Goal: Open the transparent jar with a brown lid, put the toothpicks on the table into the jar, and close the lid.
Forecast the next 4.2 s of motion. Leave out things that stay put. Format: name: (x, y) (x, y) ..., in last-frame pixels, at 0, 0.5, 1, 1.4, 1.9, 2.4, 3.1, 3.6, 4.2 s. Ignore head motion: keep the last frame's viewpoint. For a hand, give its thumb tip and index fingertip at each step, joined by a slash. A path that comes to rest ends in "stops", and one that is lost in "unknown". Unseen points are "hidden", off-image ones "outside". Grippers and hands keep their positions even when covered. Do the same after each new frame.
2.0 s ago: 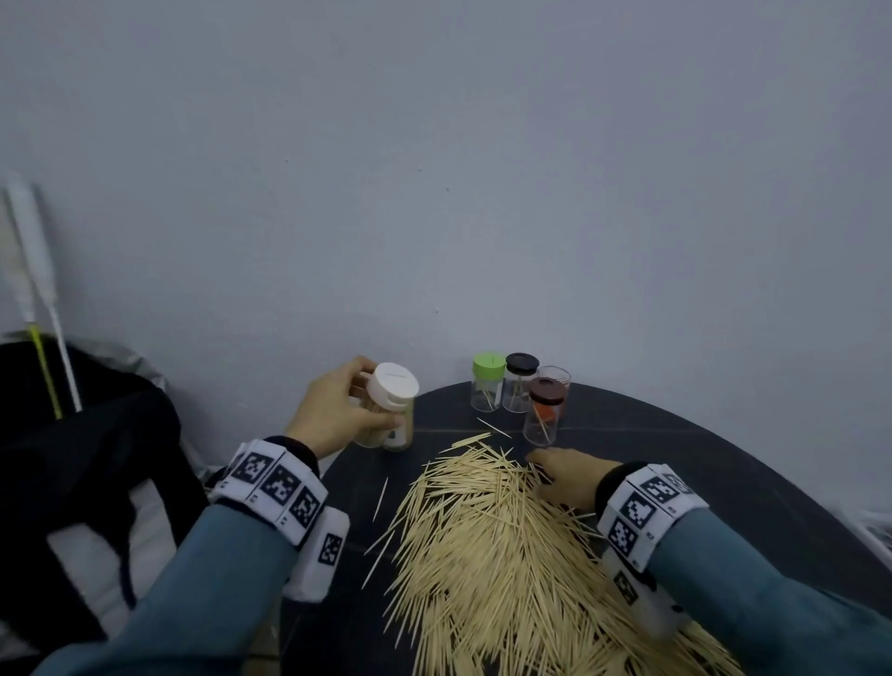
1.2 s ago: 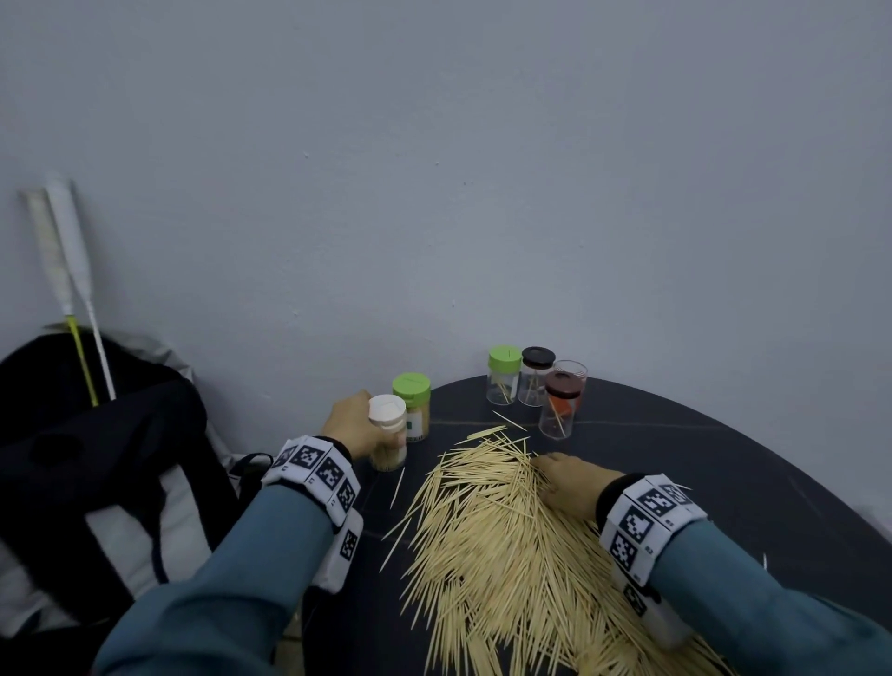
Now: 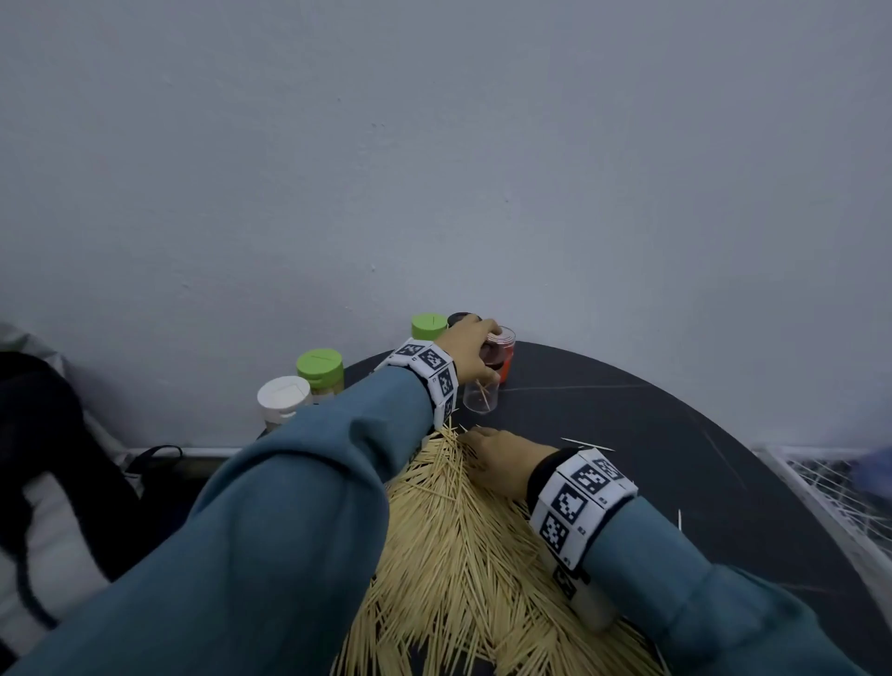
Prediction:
transparent jar: (482, 389) (474, 355) (419, 437) (438, 425) (455, 405) (457, 421) (482, 431) (486, 442) (489, 452)
brown lid: (492, 351) (478, 314) (440, 388) (455, 395) (473, 364) (477, 381) (482, 409) (486, 412) (494, 419)
left hand: (499, 381)/(494, 333) (492, 340)/(489, 297) (462, 424)/(451, 365) (477, 439)/(472, 375) (494, 418)/(468, 375) (488, 415)/(477, 351) (519, 449)/(498, 399) (520, 460)/(504, 420) (521, 467)/(519, 414)
right hand: (463, 459)/(457, 433) (468, 459)/(458, 435) (473, 449)/(462, 424) (433, 399)/(447, 366) (452, 361)/(458, 338) (434, 363)/(447, 367) (461, 372)/(470, 404) (469, 385)/(482, 414) (485, 399)/(476, 411)

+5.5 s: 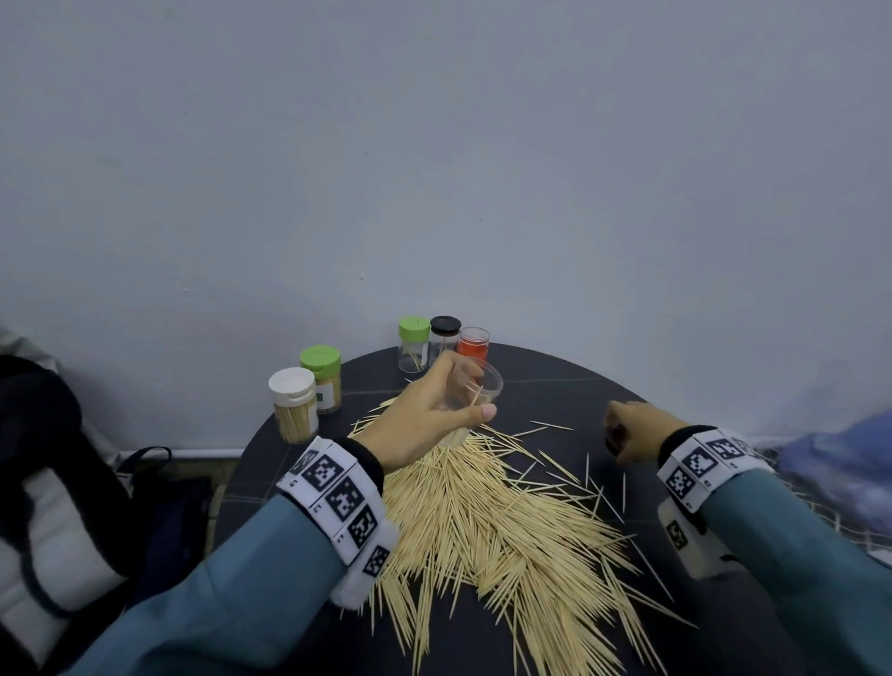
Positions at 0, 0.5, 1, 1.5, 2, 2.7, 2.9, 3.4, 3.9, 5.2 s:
transparent jar: (467, 394) (468, 399) (478, 402) (479, 402) (476, 399) (457, 419) (455, 412) (457, 410) (447, 397) (450, 410)
brown lid: (613, 436) (631, 460) stops
bunch of toothpicks: hidden hidden hidden hidden (543, 488) (507, 330) (482, 369) (461, 409) (451, 399) (452, 411)
left hand: (499, 404)/(484, 377) (496, 402)/(482, 373) (504, 407)/(490, 379) (506, 409)/(491, 382) (501, 404)/(487, 378) (484, 429)/(467, 402) (486, 415)/(475, 372) (484, 412)/(466, 386) (471, 404)/(451, 381) (473, 419)/(456, 393)
right hand: (613, 459)/(603, 425) (583, 511)/(603, 485) (561, 498)/(561, 480) (519, 501)/(529, 480) (520, 468)/(522, 491) (504, 312)/(496, 317) (480, 353)/(459, 356) (490, 352)/(464, 359) (476, 485)/(487, 449) (497, 406)/(497, 416)

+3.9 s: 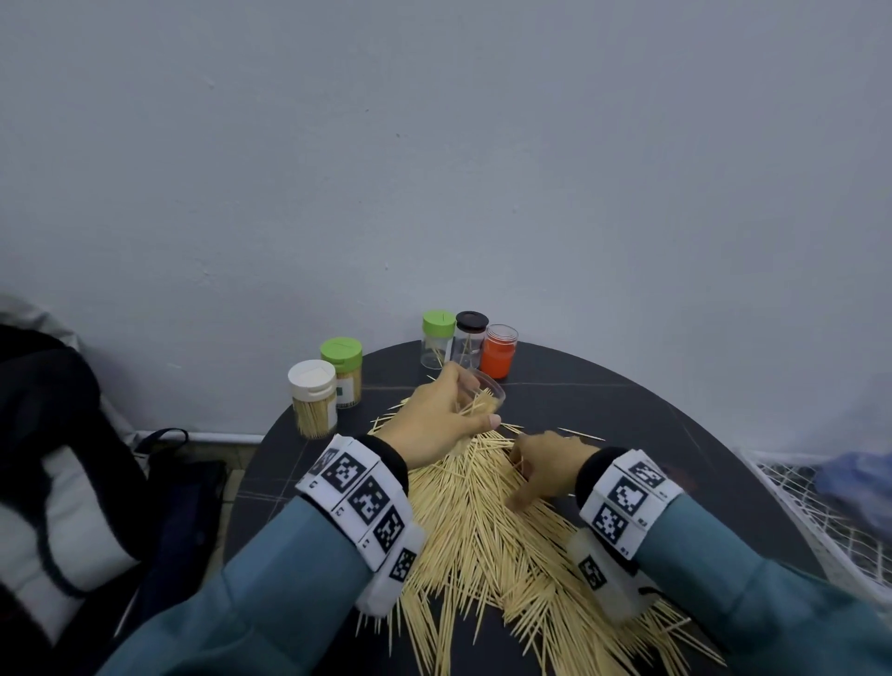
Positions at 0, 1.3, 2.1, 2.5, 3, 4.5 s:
transparent jar: (475, 401) (478, 415) (484, 430) (487, 434) (473, 411) (453, 394)
bunch of toothpicks: hidden (543, 421) (505, 410) (496, 426) hidden hidden
left hand: (501, 411)/(481, 384) (503, 427)/(485, 397) (519, 440)/(504, 400) (519, 439)/(504, 413) (502, 419)/(484, 388) (476, 406)/(456, 376)
right hand: (500, 495)/(512, 456) (527, 413)/(528, 425) (509, 381)/(475, 379) (505, 390)/(475, 379) (510, 366)/(490, 368) (478, 427)/(479, 436)

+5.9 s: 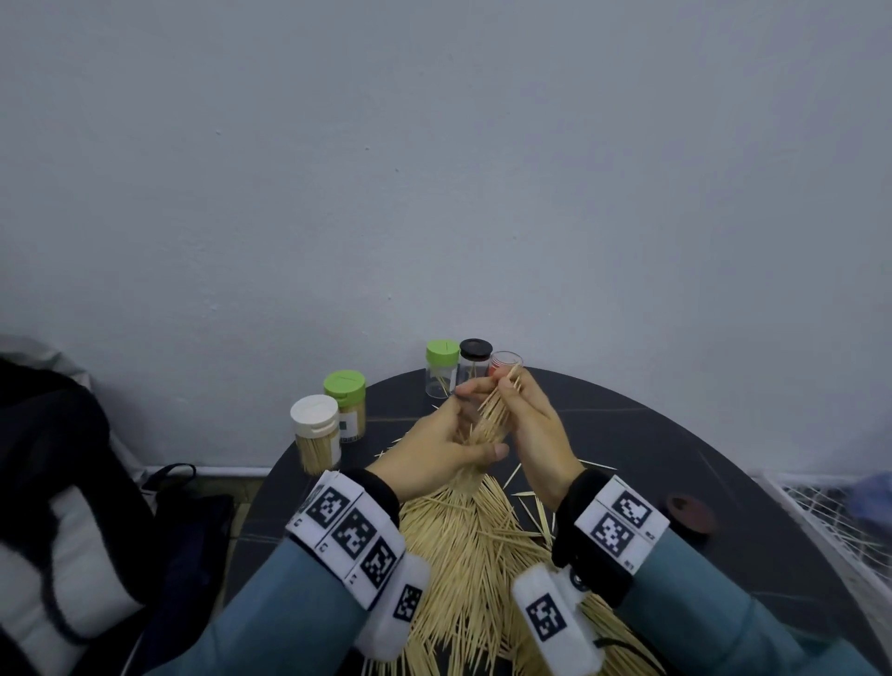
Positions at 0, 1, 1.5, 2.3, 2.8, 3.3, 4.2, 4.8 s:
transparent jar: (481, 436) (492, 443) (495, 444) (495, 455) stops
bunch of toothpicks: hidden hidden hidden hidden (561, 529) (564, 508) (546, 378) (514, 423)
left hand: (508, 447)/(500, 399) (522, 455)/(502, 423) (524, 459)/(505, 427) (521, 470)/(502, 435) (520, 474)/(499, 437) (520, 474)/(499, 438) (519, 479)/(501, 442) (524, 460)/(507, 426)
right hand: (499, 374)/(483, 377) (560, 428)/(558, 416) (572, 510)/(558, 482) (545, 553)/(551, 530) (552, 526)/(551, 531) (547, 499)/(545, 515) (540, 357)/(537, 361) (523, 394)/(490, 392)

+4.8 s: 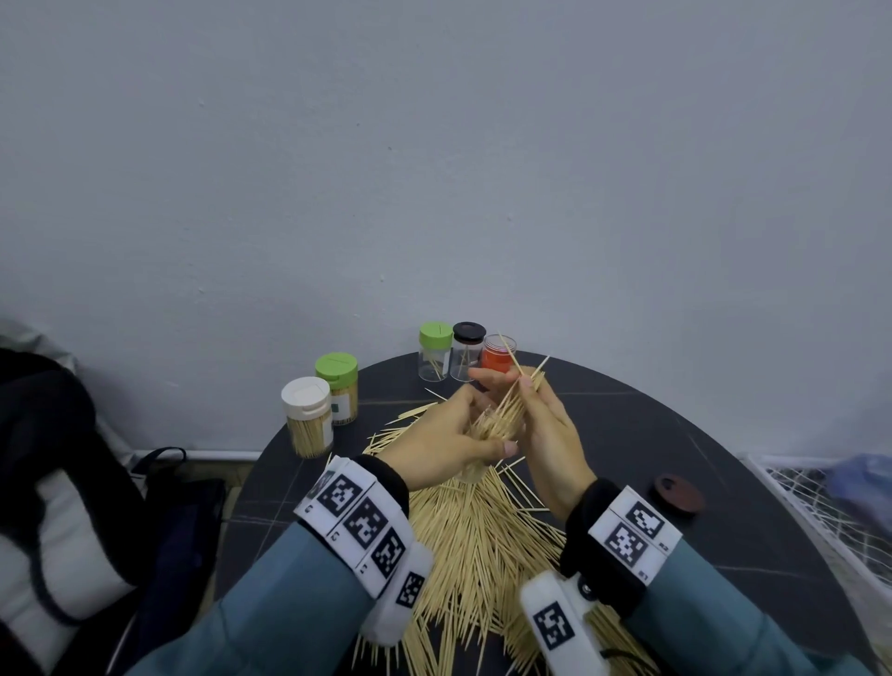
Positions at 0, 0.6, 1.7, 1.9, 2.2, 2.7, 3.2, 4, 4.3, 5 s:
transparent jar: (486, 436) (486, 439) (490, 429) (488, 436) (465, 419) (471, 441) (486, 449) (511, 450) (520, 461) (512, 451)
bunch of toothpicks: (509, 404) (504, 422) hidden hidden hidden hidden hidden hidden hidden hidden
left hand: (518, 441)/(501, 408) (519, 451)/(502, 417) (521, 443)/(501, 407) (519, 458)/(498, 417) (501, 444)/(470, 391) (503, 473)/(479, 414) (512, 482)/(495, 431) (532, 481)/(515, 432) (542, 494)/(525, 447) (531, 481)/(512, 437)
right hand: (518, 376)/(484, 373) (521, 376)/(481, 374) (507, 377)/(477, 357) (497, 381)/(467, 362) (485, 401)/(486, 388) (488, 427)/(492, 427) (508, 444)/(509, 444) (677, 642)/(672, 568) outside/(691, 599) (588, 574)/(588, 553)

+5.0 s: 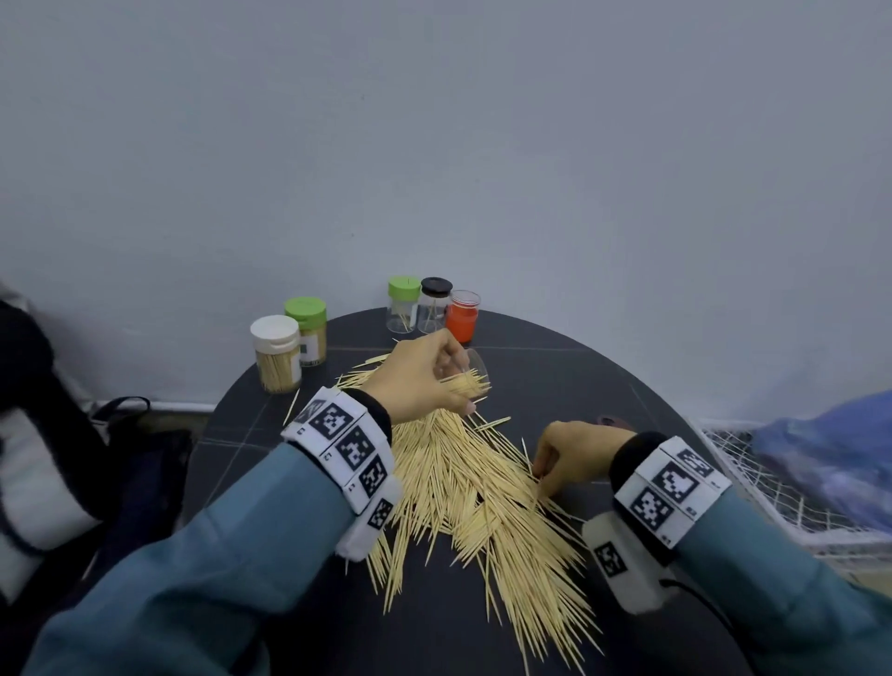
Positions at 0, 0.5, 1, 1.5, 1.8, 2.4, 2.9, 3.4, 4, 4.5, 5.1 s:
transparent jar: (467, 379) (463, 380) (460, 382) (460, 382) (460, 382) (459, 378) (453, 371) (445, 372) (433, 365) (436, 354) (432, 351)
bunch of toothpicks: hidden hidden (495, 441) (490, 432) (493, 428) (505, 314) (469, 350) (462, 356) hidden hidden hidden
left hand: (483, 406)/(467, 366) (480, 406)/(465, 366) (479, 408)/(463, 368) (477, 408)/(461, 368) (477, 408)/(461, 370) (484, 402)/(465, 365) (485, 385)/(465, 350) (477, 385)/(456, 348) (461, 387)/(445, 343) (459, 378)/(441, 336) (452, 377)/(434, 334)
right hand: (530, 491)/(532, 476) (487, 474)/(502, 458) (496, 444)/(498, 441) (502, 434)/(494, 439) (499, 434)/(487, 444) (511, 281)/(494, 292) (487, 305)/(463, 316) (487, 323)/(444, 325) (446, 349)/(453, 345) (482, 315)/(477, 326) (459, 407)/(483, 415)

